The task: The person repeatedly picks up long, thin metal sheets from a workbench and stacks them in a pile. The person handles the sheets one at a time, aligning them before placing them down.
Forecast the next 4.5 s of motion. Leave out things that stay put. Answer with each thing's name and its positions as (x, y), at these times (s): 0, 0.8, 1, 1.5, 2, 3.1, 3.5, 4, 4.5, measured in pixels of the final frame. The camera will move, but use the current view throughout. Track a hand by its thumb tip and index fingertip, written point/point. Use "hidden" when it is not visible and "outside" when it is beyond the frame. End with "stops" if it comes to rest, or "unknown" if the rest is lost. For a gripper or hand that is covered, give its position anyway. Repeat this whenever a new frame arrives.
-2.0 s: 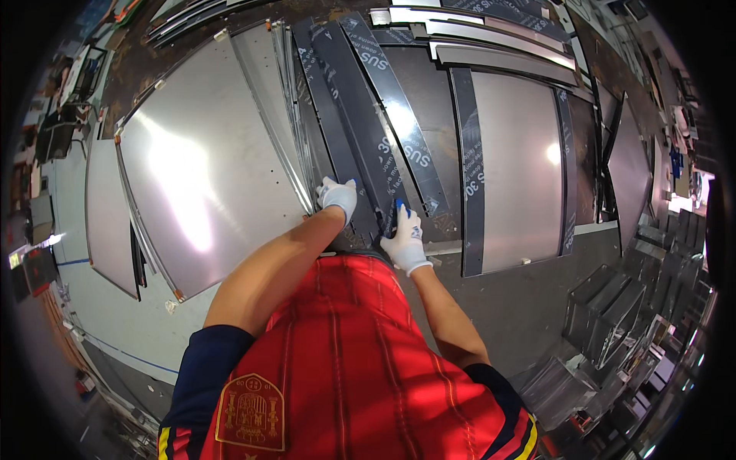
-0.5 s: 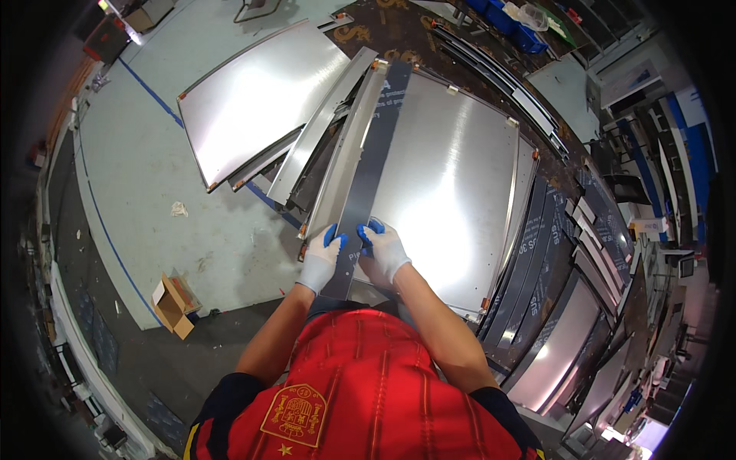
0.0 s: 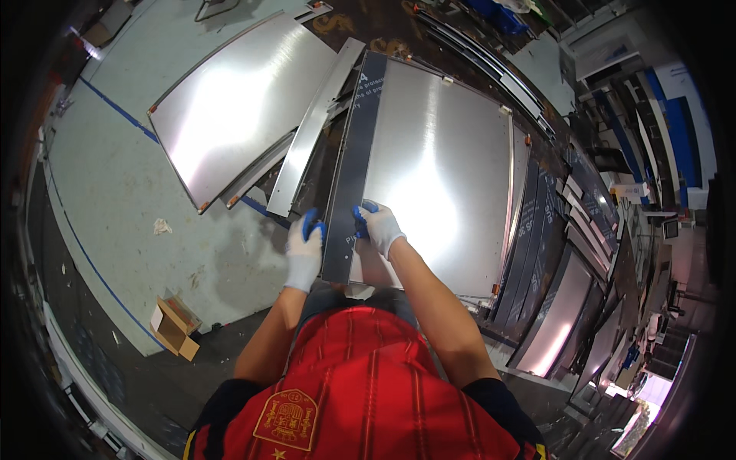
left hand: (314, 228)/(309, 214) (317, 278)/(316, 264) (303, 259)/(299, 248) (359, 231)/(336, 192) (354, 216)/(331, 184) (329, 174)/(320, 150) (414, 235)/(410, 205) (455, 251)/(454, 224) (454, 250)/(452, 223)
right hand: (354, 206)/(352, 207) (354, 202)/(361, 204) (353, 202)/(359, 205) (365, 247)/(367, 243) (347, 289)/(344, 279) (437, 285)/(439, 276) (494, 292)/(509, 291) (486, 294)/(508, 293) (511, 294)/(509, 298)

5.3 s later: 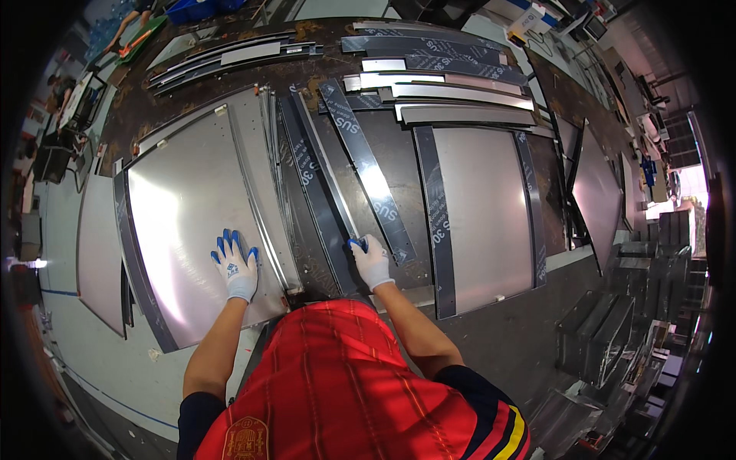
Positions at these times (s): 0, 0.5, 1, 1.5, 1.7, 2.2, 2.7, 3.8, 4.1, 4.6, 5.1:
long metal strip with SUS 304 film: hidden (314, 172) (322, 183) (367, 184) (367, 183) (365, 181) (368, 185) (350, 181) (345, 176) hidden hidden
left hand: (252, 252)/(233, 234) (252, 252)/(232, 235) (252, 253)/(233, 234) (251, 251)/(232, 233) (250, 250)/(231, 233) (256, 248)/(237, 228) (247, 298)/(232, 276) (246, 297)/(231, 276) (253, 261)/(236, 242) (320, 202)/(289, 191) (315, 219)/(287, 200)
right hand: (351, 243)/(360, 245) (336, 253)/(344, 252) (353, 258)/(367, 237) (383, 241)/(366, 249) (381, 237)/(362, 251) (381, 242)/(364, 244) (424, 236)/(393, 229) (370, 246)/(378, 236) (380, 230)/(395, 218) (372, 196)/(381, 184) (405, 73)/(412, 60)

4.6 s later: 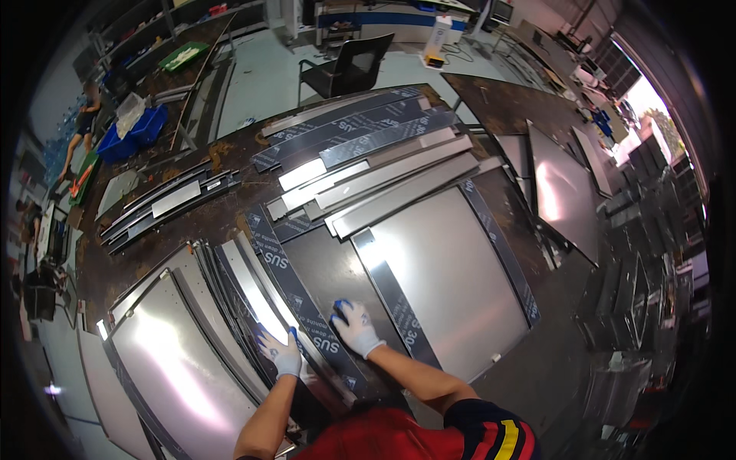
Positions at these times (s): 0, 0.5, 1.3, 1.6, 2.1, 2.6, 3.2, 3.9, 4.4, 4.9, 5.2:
long metal strip with SUS 304 film: (385, 138) (368, 146) (362, 184) (382, 198) (380, 243) (258, 295) (270, 295) (277, 349) stops
long steel strip with printed film backing: hidden hidden hidden (368, 207) (343, 219) (343, 219) (339, 223) (144, 261) (225, 374) (228, 360) (228, 359)
left hand: (290, 332)/(258, 329) (291, 349)/(259, 340) (291, 351)/(259, 343) (289, 349)/(258, 341) (287, 345)/(257, 337) (289, 337)/(258, 329) (290, 334)/(267, 324) (161, 331)/(158, 311) (201, 366)/(204, 352) (250, 391)/(225, 375) (243, 387)/(222, 371)
right hand: (334, 318)/(339, 302) (328, 168)/(331, 150) (354, 213)/(355, 199) (353, 297)/(350, 279) (354, 370)/(359, 351) (304, 417)/(292, 410) (327, 274)/(329, 267) (343, 388)/(327, 346) (301, 441)/(295, 431) (289, 424)/(286, 414) (294, 424)/(289, 410)

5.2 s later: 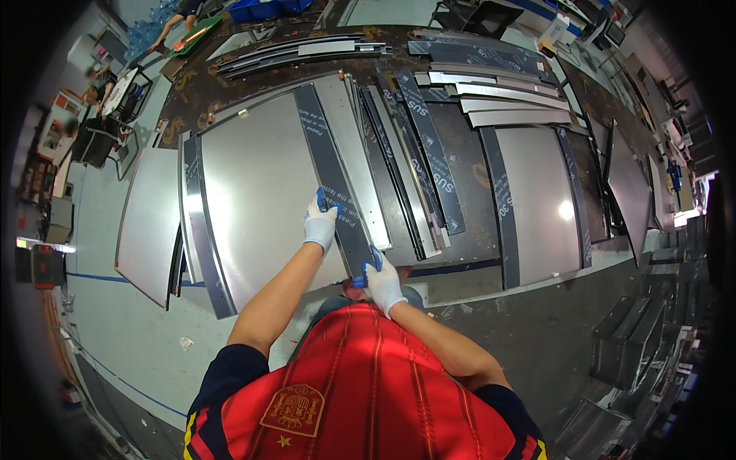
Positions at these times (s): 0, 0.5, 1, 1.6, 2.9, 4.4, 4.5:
left hand: (335, 209)/(319, 189) (333, 210)/(327, 191) (329, 211)/(324, 194) (328, 217)/(324, 200) (339, 243)/(371, 227) (331, 237)/(366, 223) (332, 237)/(366, 223)
right hand: (368, 265)/(368, 249) (369, 269)/(371, 253) (371, 270)/(372, 252) (367, 278)/(372, 262) (394, 299)/(396, 291) (342, 274)/(345, 268) (342, 273)/(346, 267)

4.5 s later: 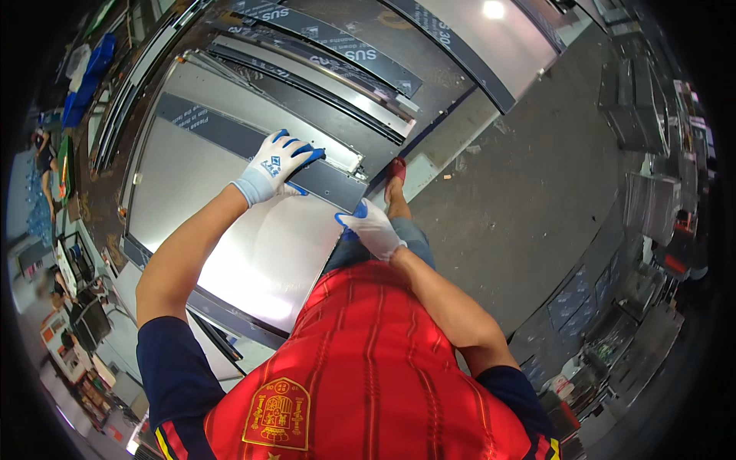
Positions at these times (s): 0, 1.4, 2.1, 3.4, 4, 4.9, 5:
long dark film-covered metal strip: (205, 301) (183, 286) (192, 302) (395, 49) (437, 30) (417, 31) (417, 34)
large shiny steel panel: (236, 224) (228, 209) (235, 215) (480, 36) (488, 6) (470, 7) (471, 6)
long steel strip with printed film backing: (259, 146) (255, 149) (258, 144) (557, 26) outside outside outside
left hand: (300, 192)/(319, 151) (210, 309)/(198, 328) (243, 329)/(255, 323) (402, 135)/(397, 143) (471, 85)/(452, 93) (476, 101)/(448, 119) (478, 102)/(448, 119)
right hand: (339, 215)/(338, 206) (369, 191)/(367, 195) (384, 191)/(386, 192) (557, 80)/(558, 89) (542, 21)/(545, 19) (532, 42)/(536, 26) (532, 40)/(535, 23)

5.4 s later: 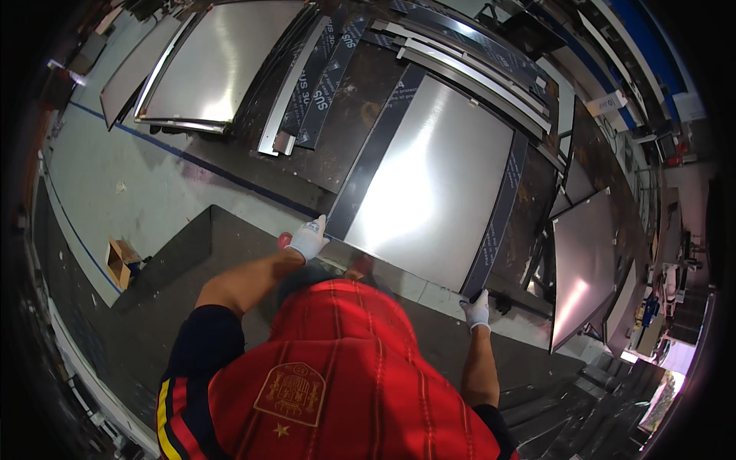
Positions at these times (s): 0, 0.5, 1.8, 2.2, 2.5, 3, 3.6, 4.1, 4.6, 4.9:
long dark film-covered metal strip: (371, 149) (388, 157) (372, 123) stops
large shiny steel panel: (435, 178) (439, 176) (434, 156) stops
long metal strip with SUS 304 film: (307, 75) (307, 75) (307, 75) (310, 57) (309, 60) (303, 55) (295, 46) (296, 39) (280, 27) (235, 18)
long steel strip with printed film backing: (501, 213) (494, 205) (486, 174) stops
left hand: (327, 242)/(322, 214) (340, 244)/(331, 226) (218, 130)/(209, 112) (216, 135)/(208, 115) (214, 136)/(206, 116) (217, 132)/(209, 112) (282, 101)/(284, 102) (308, 92)/(291, 92) (270, 84)/(261, 85) (228, 97)/(211, 90)
right hand: (459, 301)/(479, 287) (468, 293)/(489, 288) (296, 130)/(321, 121) (285, 139)/(310, 122) (290, 124)/(309, 129) (298, 120)/(308, 119) (290, 119)/(293, 116) (265, 119)/(284, 115) (307, 137)/(323, 136) (263, 96)/(274, 91)

